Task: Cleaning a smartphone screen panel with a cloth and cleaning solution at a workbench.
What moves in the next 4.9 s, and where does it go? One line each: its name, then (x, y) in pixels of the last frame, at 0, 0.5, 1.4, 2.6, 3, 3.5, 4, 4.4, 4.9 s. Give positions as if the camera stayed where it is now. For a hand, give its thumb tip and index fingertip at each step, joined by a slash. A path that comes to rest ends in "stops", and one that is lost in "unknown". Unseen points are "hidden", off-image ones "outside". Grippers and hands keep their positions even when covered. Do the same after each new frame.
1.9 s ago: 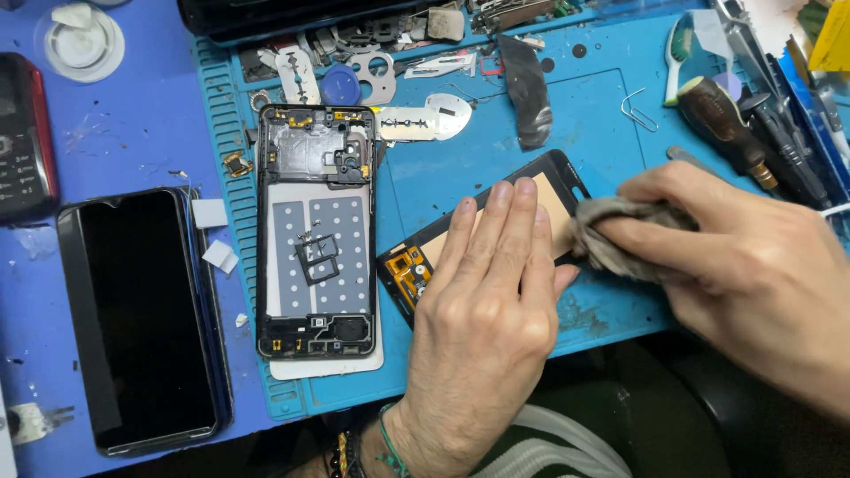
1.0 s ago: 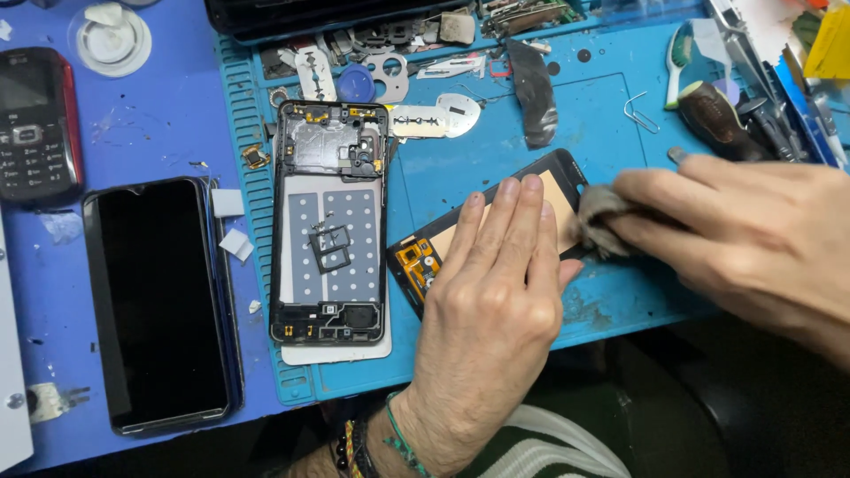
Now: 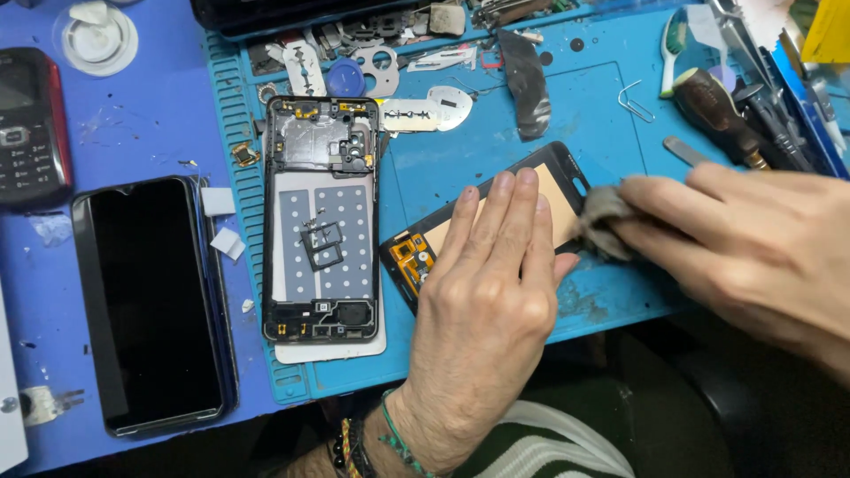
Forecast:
gray cleaning cloth: (611, 223) (615, 235) (585, 199) (598, 209) (592, 208) (593, 215) (645, 260) (608, 225) (627, 236)
right hand: (650, 245)/(620, 216) (656, 251)/(618, 222) (631, 225)/(618, 208) (643, 223)/(615, 209) (639, 235)/(625, 220) (646, 245)/(627, 227) (677, 293)/(655, 263) (656, 267)/(632, 239) (661, 255)/(621, 226)

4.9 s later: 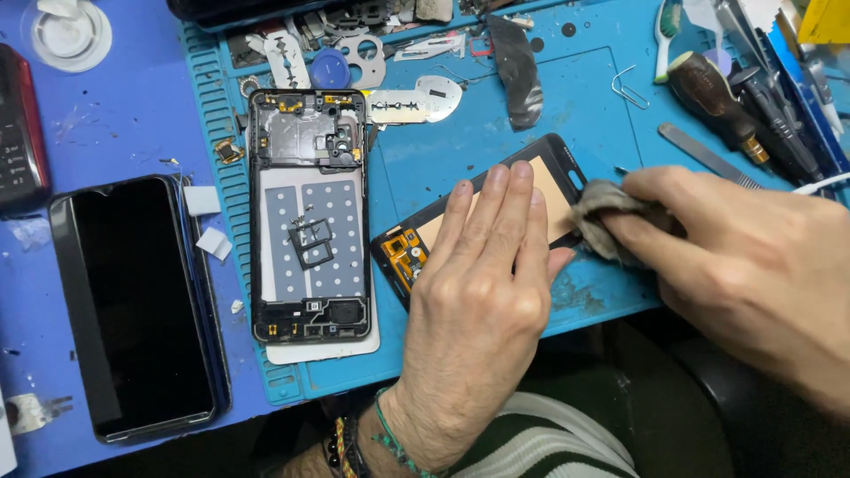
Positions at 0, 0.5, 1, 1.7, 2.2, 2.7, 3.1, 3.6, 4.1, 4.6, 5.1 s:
gray cleaning cloth: (618, 223) (620, 227) (616, 237) (557, 159) (637, 289) (620, 250) (616, 248) (598, 224) (599, 222) (659, 277) (643, 274)
right hand: (651, 241)/(611, 214) (650, 246)/(619, 215) (638, 249)/(609, 218) (601, 191)/(572, 168) (679, 313)/(647, 289) (646, 267)/(628, 244) (660, 266)/(643, 247) (649, 240)/(638, 233) (639, 236)/(635, 220) (717, 294)/(681, 272) (676, 286)/(655, 269)

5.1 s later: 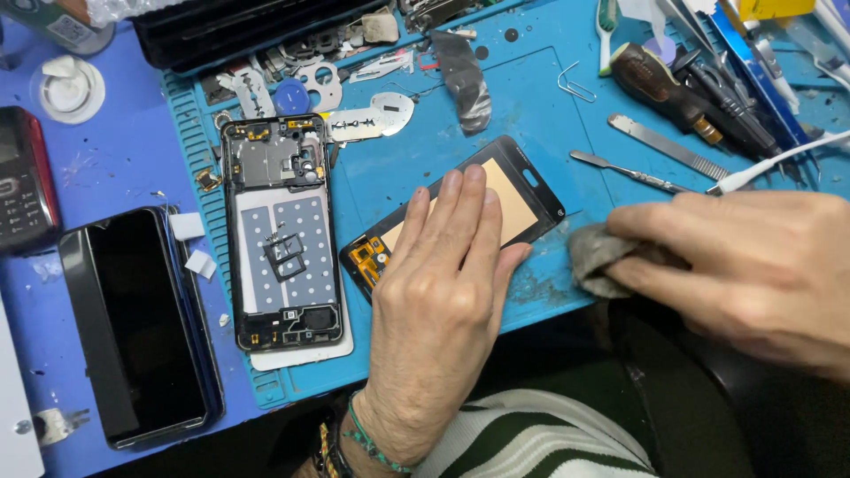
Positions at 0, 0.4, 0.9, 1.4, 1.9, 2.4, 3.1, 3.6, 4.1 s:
copper-backed smartphone screen panel: (450, 230) (450, 230) (457, 219) (461, 209) (508, 253) (477, 271) stops
gray cleaning cloth: (611, 260) (619, 261) (631, 253) (708, 249) (698, 241) (599, 187) (566, 186) (568, 181) (576, 192)
left hand: (522, 253)/(490, 198) (518, 251)/(489, 192) (530, 240)/(471, 148) (535, 241)/(474, 156) (549, 199)/(543, 151) (468, 210)/(458, 140) (455, 209)/(434, 192) stops
right hand: (645, 270)/(621, 254) (645, 272)/(621, 257) (605, 268)/(618, 245) (681, 256)/(689, 247) (700, 219)/(698, 193) (574, 157)/(563, 138) (549, 153)/(523, 131) (545, 165)/(534, 152) (566, 172)/(561, 152)

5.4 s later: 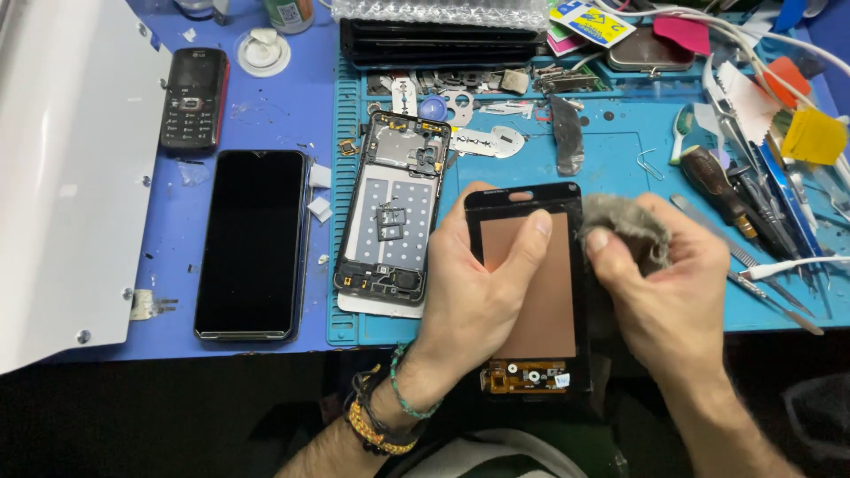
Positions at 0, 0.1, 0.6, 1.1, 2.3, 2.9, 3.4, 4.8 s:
copper-backed smartphone screen panel: (529, 289) (527, 285) (534, 294) (544, 294) (564, 302) (574, 305) (574, 313) (569, 298)
gray cleaning cloth: (624, 239) (628, 256) (613, 262) (627, 267) (675, 249) (655, 260) (648, 252) (655, 273)
left hand: (541, 224)/(531, 215) (544, 223)/(536, 209) (549, 234)/(532, 228) (557, 232)/(539, 225) (580, 245)/(565, 236) (587, 245)/(570, 235) (590, 253)/(570, 243) (585, 239)/(571, 225)
right hand: (593, 244)/(591, 245) (598, 252)/(596, 246) (587, 259)/(591, 265) (601, 259)/(603, 264) (677, 234)/(671, 214) (628, 254)/(625, 245) (623, 242)/(623, 240) (638, 254)/(631, 244)

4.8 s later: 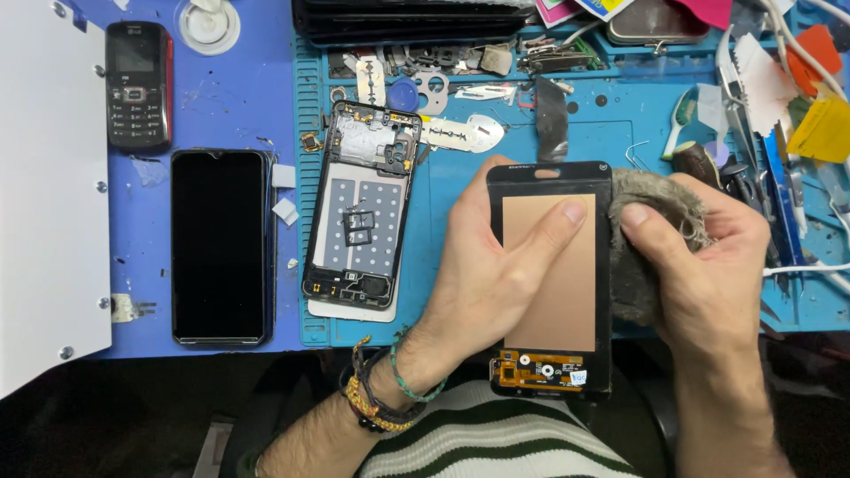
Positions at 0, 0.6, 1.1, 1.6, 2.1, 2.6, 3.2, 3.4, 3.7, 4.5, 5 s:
copper-backed smartphone screen panel: (550, 278) (550, 278) (542, 261) (545, 275) (552, 272) (535, 248) (523, 248) (539, 254) (539, 257) (523, 239) (513, 231)
gray cleaning cloth: (651, 239) (649, 222) (660, 250) (645, 207) (652, 211) (636, 259) (628, 257) (638, 241) (636, 236) (627, 237) (625, 249)
left hand: (574, 214)/(562, 194) (574, 215)/(553, 203) (565, 199)/(548, 180) (569, 211)/(553, 196) (569, 204)/(552, 188) (547, 183)/(531, 165) (536, 181)/(513, 166) (546, 188)/(524, 169) (549, 194)/(524, 173) (524, 171)/(503, 152) (520, 167)/(500, 144)
right hand: (636, 218)/(630, 205) (623, 213)/(619, 202) (662, 224)/(660, 212) (616, 197)/(613, 186) (623, 209)/(614, 190) (616, 249)/(610, 233) (600, 256)/(597, 242) (606, 247)/(601, 226) (607, 247)/(602, 229) (595, 254)/(591, 243) (595, 252)/(592, 248)

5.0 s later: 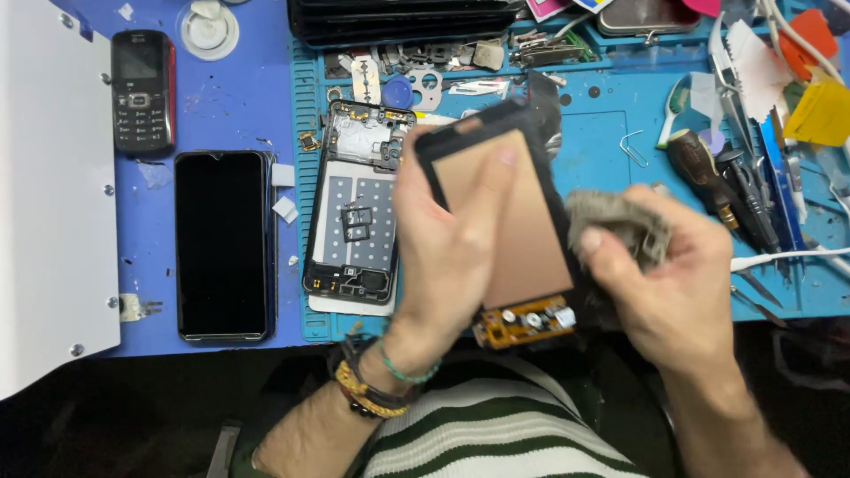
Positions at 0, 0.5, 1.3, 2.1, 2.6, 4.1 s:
copper-backed smartphone screen panel: (502, 223) (462, 204) (460, 203) (514, 240) (464, 208) (511, 240)
gray cleaning cloth: (616, 239) (591, 276) (595, 300) (621, 239) (596, 279) (615, 214)
left hand: (506, 159)/(487, 138) (477, 149)/(451, 122) (453, 135)/(431, 114) (514, 167)/(491, 146) (478, 148)/(452, 122) (504, 166)/(473, 142)
right hand: (587, 243)/(584, 240) (571, 260)/(570, 262) (579, 317)/(578, 321) (592, 239)/(588, 233) (580, 261)/(579, 258) (583, 232)/(579, 216)

